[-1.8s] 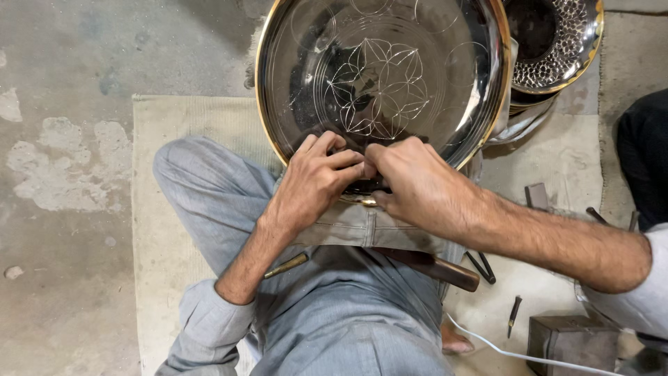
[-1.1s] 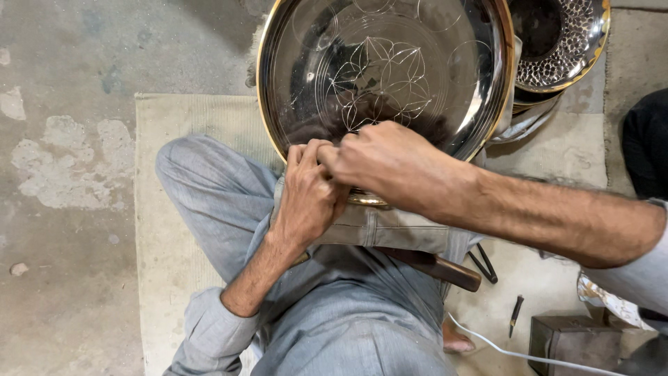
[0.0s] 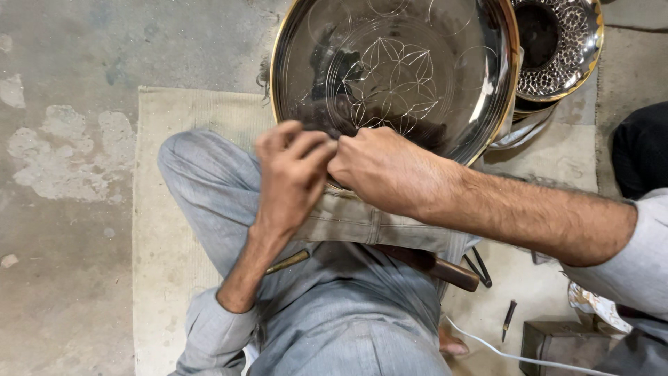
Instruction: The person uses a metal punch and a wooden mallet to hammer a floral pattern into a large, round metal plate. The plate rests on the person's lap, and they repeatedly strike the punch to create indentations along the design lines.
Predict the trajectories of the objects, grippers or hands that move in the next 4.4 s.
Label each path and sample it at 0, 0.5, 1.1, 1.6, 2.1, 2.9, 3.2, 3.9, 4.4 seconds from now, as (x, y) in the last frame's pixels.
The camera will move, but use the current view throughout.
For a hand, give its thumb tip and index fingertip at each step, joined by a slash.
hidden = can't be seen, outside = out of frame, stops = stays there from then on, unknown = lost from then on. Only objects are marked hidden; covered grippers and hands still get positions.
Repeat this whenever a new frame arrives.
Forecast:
dark metal scribing divider: hidden hidden hidden (408, 161) (486, 144) (431, 165) (391, 173) stops
left hand: (326, 165)/(332, 146) (292, 130)/(271, 98) (290, 129)/(271, 95) (285, 125)/(270, 98) (273, 107)/(271, 107) (346, 155)/(352, 137) (382, 175)/(393, 150) (381, 175)/(381, 160) (378, 175)/(379, 161)
right hand: (355, 171)/(360, 173) (347, 183)/(350, 183) (383, 155)/(393, 165) (394, 158)/(394, 148) (493, 130)/(479, 120) (441, 182)/(427, 154) (418, 178)/(394, 150) (412, 176)/(388, 149) (414, 176)/(388, 152)

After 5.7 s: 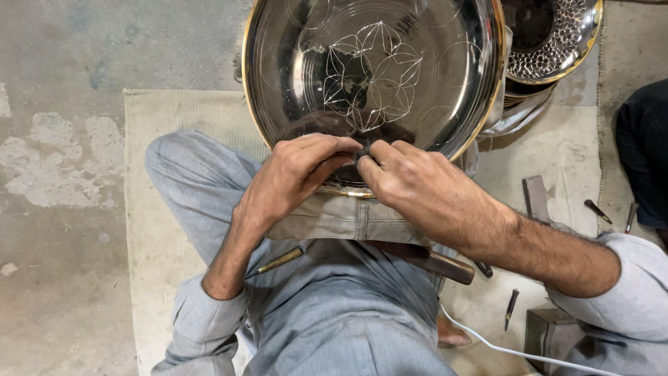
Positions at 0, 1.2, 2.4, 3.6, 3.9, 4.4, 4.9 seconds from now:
left hand: (349, 164)/(355, 142) (341, 165)/(342, 159) (337, 157)/(347, 139) (325, 169)/(326, 166) (328, 168)/(328, 165) (333, 167)/(331, 159) (327, 174)/(328, 168)
right hand: (392, 180)/(384, 172) (380, 172)/(369, 160) (381, 167)/(371, 158) (360, 179)/(350, 168) (365, 178)/(352, 167) (358, 165)/(343, 156) (323, 165)/(297, 139)

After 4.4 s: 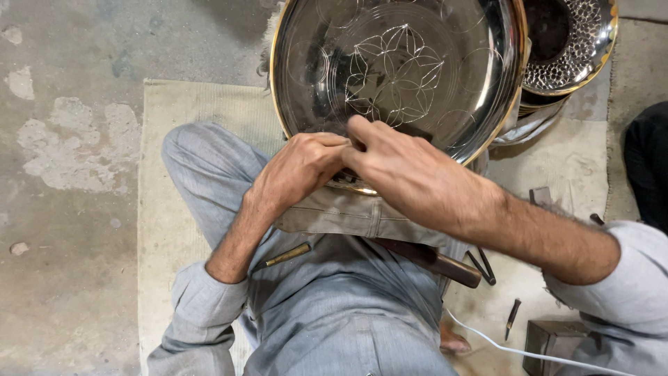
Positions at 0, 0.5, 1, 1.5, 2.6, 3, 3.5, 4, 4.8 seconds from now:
left hand: (346, 165)/(345, 158) (339, 172)/(341, 166) (337, 170)/(328, 169) (359, 154)/(358, 140) (358, 155)/(351, 149) (356, 155)/(355, 146) (338, 168)/(337, 164) (355, 172)/(369, 157) (345, 177)/(345, 161)
right hand: (372, 164)/(358, 154) (338, 162)/(314, 135) (357, 163)/(325, 137) (365, 143)/(347, 118) (368, 138)/(351, 120) (369, 142)/(350, 121) (293, 155)/(292, 103) (375, 186)/(376, 163) (344, 161)/(336, 141)

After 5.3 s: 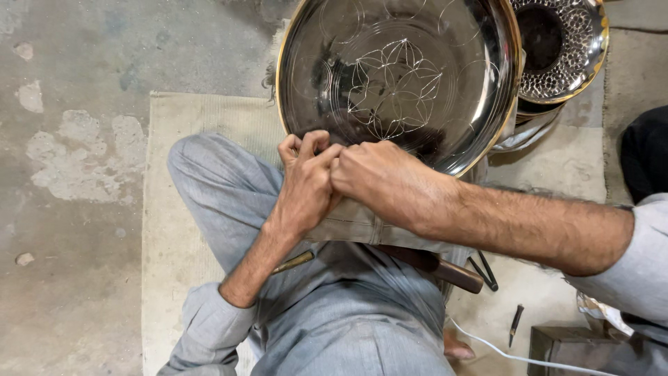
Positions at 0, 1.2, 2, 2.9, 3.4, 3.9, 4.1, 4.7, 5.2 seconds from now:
dark metal scribing divider: hidden hidden (391, 159) (483, 75) (407, 168) (394, 174) (395, 174) (394, 179) (379, 166)
left hand: (350, 186)/(343, 161) (296, 130)/(289, 102) (284, 120)/(284, 100) (295, 158)/(285, 161) (390, 182)/(404, 153) (387, 180)/(393, 162) (387, 179)/(394, 161) (381, 178)/(393, 150) (366, 168)/(374, 147)
right hand: (362, 188)/(357, 181) (368, 147)/(371, 155) (397, 158)/(398, 150) (499, 69)/(493, 64) (433, 181)/(415, 157) (414, 179)/(395, 151) (416, 179)/(396, 152) (421, 179)/(403, 162) (409, 182)/(407, 181)

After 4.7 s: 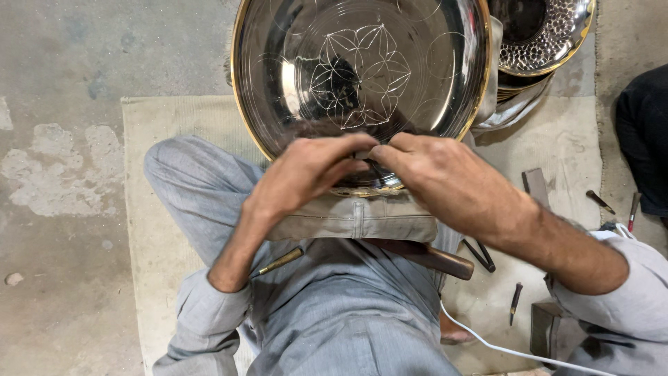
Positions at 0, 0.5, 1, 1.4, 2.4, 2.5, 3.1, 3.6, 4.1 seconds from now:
dark metal scribing divider: (376, 169) (359, 157) (360, 157) (360, 155) (359, 151) (359, 150) (356, 150) (353, 153) hidden
left hand: (362, 169)/(371, 139) (345, 160)/(352, 137) (352, 172)/(360, 149) (350, 173)/(356, 155) (309, 137)/(314, 120) (312, 139)/(317, 122) (323, 151)/(330, 138) (335, 167)/(341, 147) (327, 169)/(331, 162)
right hand: (403, 166)/(383, 150) (391, 171)/(388, 170) (390, 178)/(379, 171) (391, 176)/(376, 163) (381, 167)/(371, 161) (380, 166)/(370, 160) (379, 170)/(372, 164) (377, 172)/(367, 159) (365, 166)/(352, 162)

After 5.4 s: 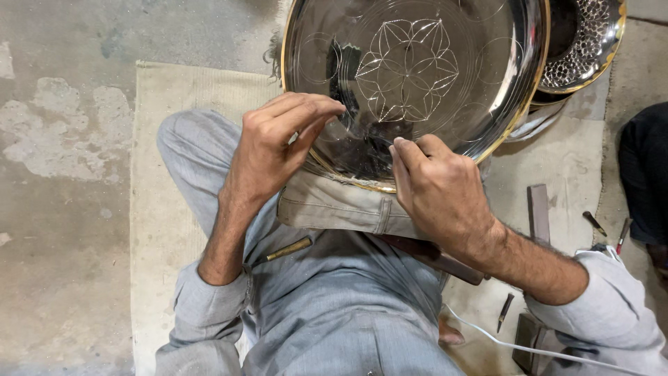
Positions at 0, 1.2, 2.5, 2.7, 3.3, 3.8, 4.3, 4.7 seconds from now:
left hand: (329, 122)/(340, 104) (365, 158)/(369, 145) (363, 166)/(380, 157) (363, 162)/(376, 154) (351, 172)/(351, 158) (350, 169)/(349, 152) (292, 99)/(290, 72) (294, 103)/(290, 75)
right hand: (393, 158)/(400, 142) (384, 150)/(356, 106) (389, 185)/(388, 160) (403, 166)/(383, 146) (357, 148)/(346, 131) (377, 169)/(374, 165) (376, 196)/(377, 188) (341, 150)/(356, 158)

